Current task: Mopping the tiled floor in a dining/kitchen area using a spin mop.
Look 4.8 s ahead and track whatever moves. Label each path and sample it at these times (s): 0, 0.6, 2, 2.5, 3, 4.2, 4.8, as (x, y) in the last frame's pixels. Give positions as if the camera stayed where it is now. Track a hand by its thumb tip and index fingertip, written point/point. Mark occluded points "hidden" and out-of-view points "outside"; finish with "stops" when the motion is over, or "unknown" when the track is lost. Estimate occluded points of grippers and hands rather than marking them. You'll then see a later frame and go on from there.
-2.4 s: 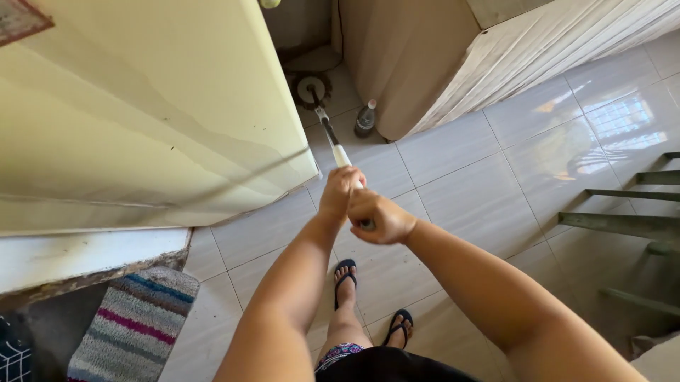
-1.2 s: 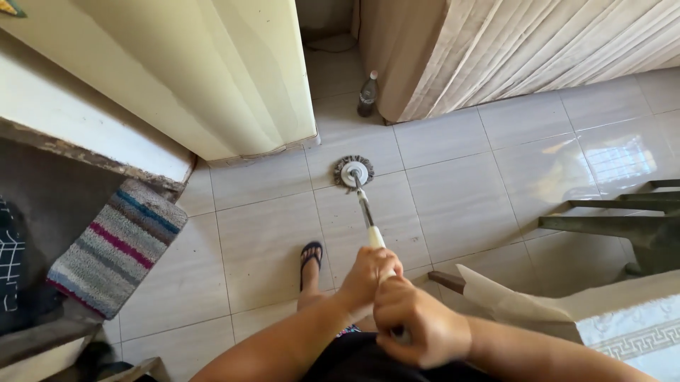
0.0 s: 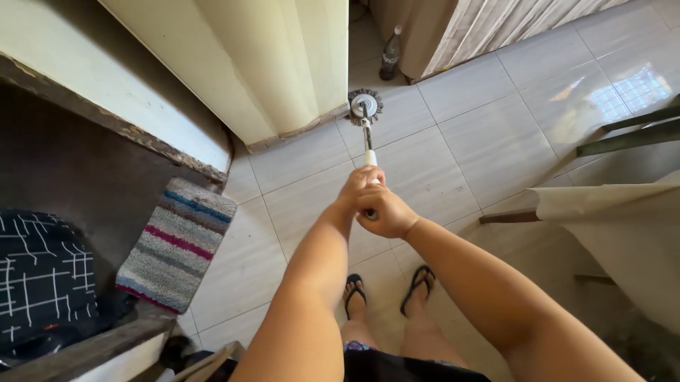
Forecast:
spin mop with white handle: (370, 152) (358, 186) (473, 233) (514, 148) (510, 160) (458, 86) (450, 60)
left hand: (381, 183)/(378, 185) (364, 212)/(365, 223) (477, 264)/(476, 285) (509, 172)/(506, 188) (503, 187)/(506, 202) (449, 115)/(445, 136) (438, 99)/(438, 100)
right hand: (360, 220)/(367, 217) (335, 265)/(336, 261) (464, 348)/(479, 343) (510, 223)/(519, 222) (530, 243)/(538, 240) (423, 151)/(429, 146) (410, 104)/(413, 101)

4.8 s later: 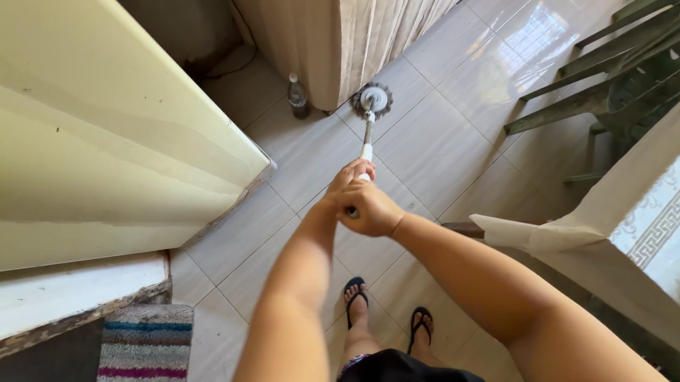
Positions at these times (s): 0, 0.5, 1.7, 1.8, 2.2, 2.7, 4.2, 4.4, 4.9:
spin mop with white handle: (368, 147) (293, 205) (410, 196) (426, 169) (454, 182) (493, 187) (531, 148) (581, 200) (455, 265)
left hand: (369, 178)/(370, 179) (306, 252)/(296, 242) (408, 228)/(404, 238) (419, 192)/(419, 209) (441, 210)/(440, 223) (475, 209)/(476, 216) (554, 127)/(542, 83) (478, 168)/(435, 124) (403, 256)/(357, 248)
right hand: (340, 219)/(343, 216) (263, 316)/(264, 312) (374, 288)/(383, 285) (393, 243)/(396, 242) (419, 261)/(428, 259) (455, 227)/(462, 228) (565, 71)/(574, 64) (633, 75)/(652, 67) outside

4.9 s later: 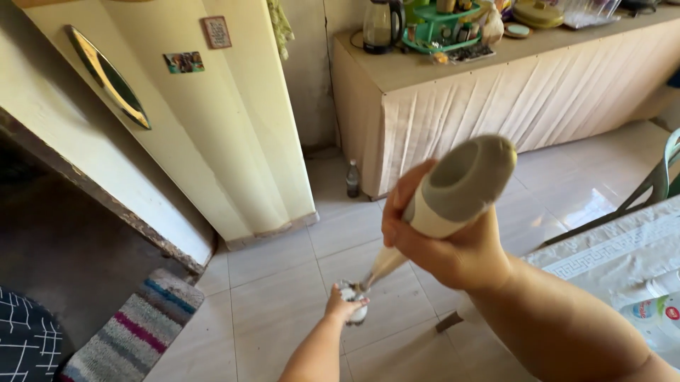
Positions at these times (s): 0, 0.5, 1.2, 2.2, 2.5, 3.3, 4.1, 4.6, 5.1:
spin mop with white handle: (377, 270) (367, 285) (366, 276) (309, 265) (276, 275) (243, 275) (268, 280) (319, 241) (338, 304)
left hand: (368, 301)/(334, 282) (365, 294)/(347, 279) (405, 310)/(402, 300) (336, 310)/(327, 309) (304, 320)/(295, 320) (251, 302)/(252, 317) (283, 325)/(277, 327) (332, 260)/(329, 278) (341, 342)/(336, 354)
right hand: (393, 227)/(408, 201) (381, 280)/(395, 250) (398, 367)/(394, 339) (289, 346)/(290, 341) (242, 351)/(243, 346) (183, 361)/(189, 350) (210, 364)/(219, 351) (291, 295)/(291, 292) outside

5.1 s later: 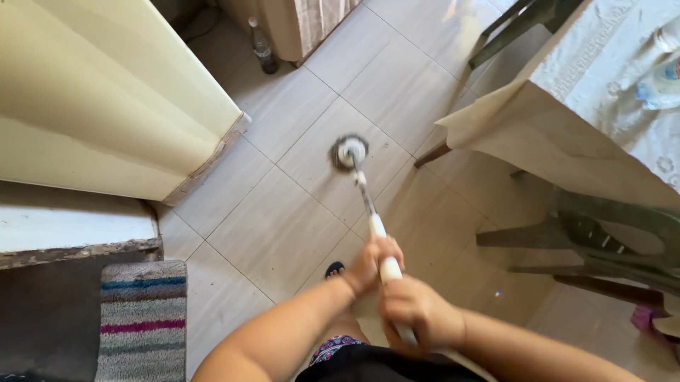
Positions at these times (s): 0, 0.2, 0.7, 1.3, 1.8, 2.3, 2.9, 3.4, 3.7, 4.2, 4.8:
spin mop with white handle: (375, 219) (382, 175) (449, 254) (473, 273) (449, 213) (445, 217) (452, 254) (444, 269) (420, 210) (419, 261) (388, 176)
left hand: (394, 249)/(395, 261) (391, 197)/(393, 211) (474, 292)/(469, 295) (489, 300)/(486, 307) (451, 229)/(454, 242) (449, 234)/(450, 245) (467, 282)/(467, 287) (466, 301)/(465, 306) (427, 224)/(432, 238) (447, 299)/(449, 302) (409, 206)/(414, 206)
right hand: (386, 325)/(392, 322) (386, 258)/(388, 256) (480, 369)/(489, 368) outside (471, 305)/(475, 304) (467, 312)/(470, 309) (496, 373)/(504, 371) outside (454, 302)/(458, 301) outside (479, 207)/(453, 198)

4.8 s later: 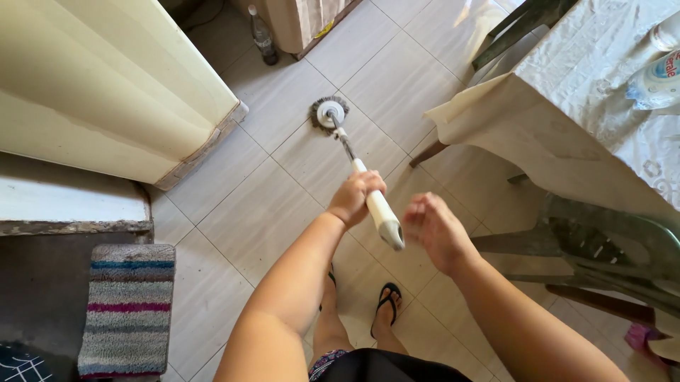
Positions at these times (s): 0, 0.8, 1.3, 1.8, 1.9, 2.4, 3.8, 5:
spin mop with white handle: (358, 163) (392, 181) (399, 182) (417, 203) (414, 184) (422, 205) (426, 223) (427, 245)
left hand: (377, 195)/(381, 195) (431, 233)/(424, 227) (422, 214)/(422, 222) (438, 233)/(438, 241) (433, 213)/(434, 223) (437, 241)/(439, 242) (449, 267)/(452, 259) (458, 279)/(455, 279)
right hand: (435, 196)/(414, 188) (429, 245)/(419, 244) (424, 230)/(410, 240) (440, 249)/(426, 258) (433, 228)/(420, 241) (443, 256)/(431, 257) (457, 292)/(449, 291) (464, 308)/(459, 318)

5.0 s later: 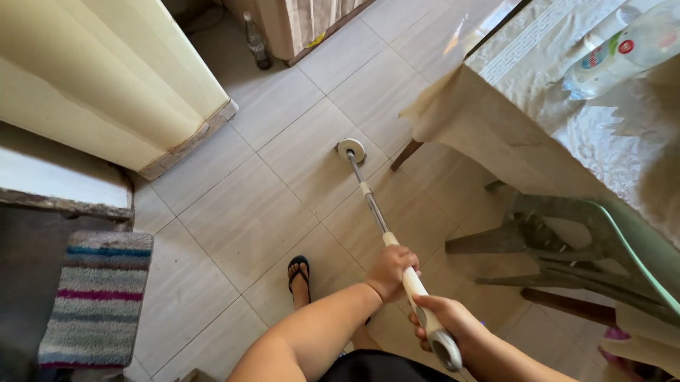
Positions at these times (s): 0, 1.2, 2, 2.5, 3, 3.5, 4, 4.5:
spin mop with white handle: (389, 236) (388, 237) (378, 236) (378, 240) (377, 232) (376, 227) (358, 118) (329, 118)
left hand: (416, 270)/(412, 268) (407, 271)/(407, 271) (394, 272)/(396, 272) (395, 274)/(398, 274) (395, 267)/(397, 266) (395, 258)/(396, 259) (370, 123)/(378, 101) (348, 109)/(356, 100)
right hand: (417, 295)/(412, 305) (408, 295)/(404, 304) (402, 296)/(393, 304) (401, 300)/(395, 308) (398, 289)/(393, 298) (398, 282)/(391, 290) (397, 94)/(400, 77) unknown

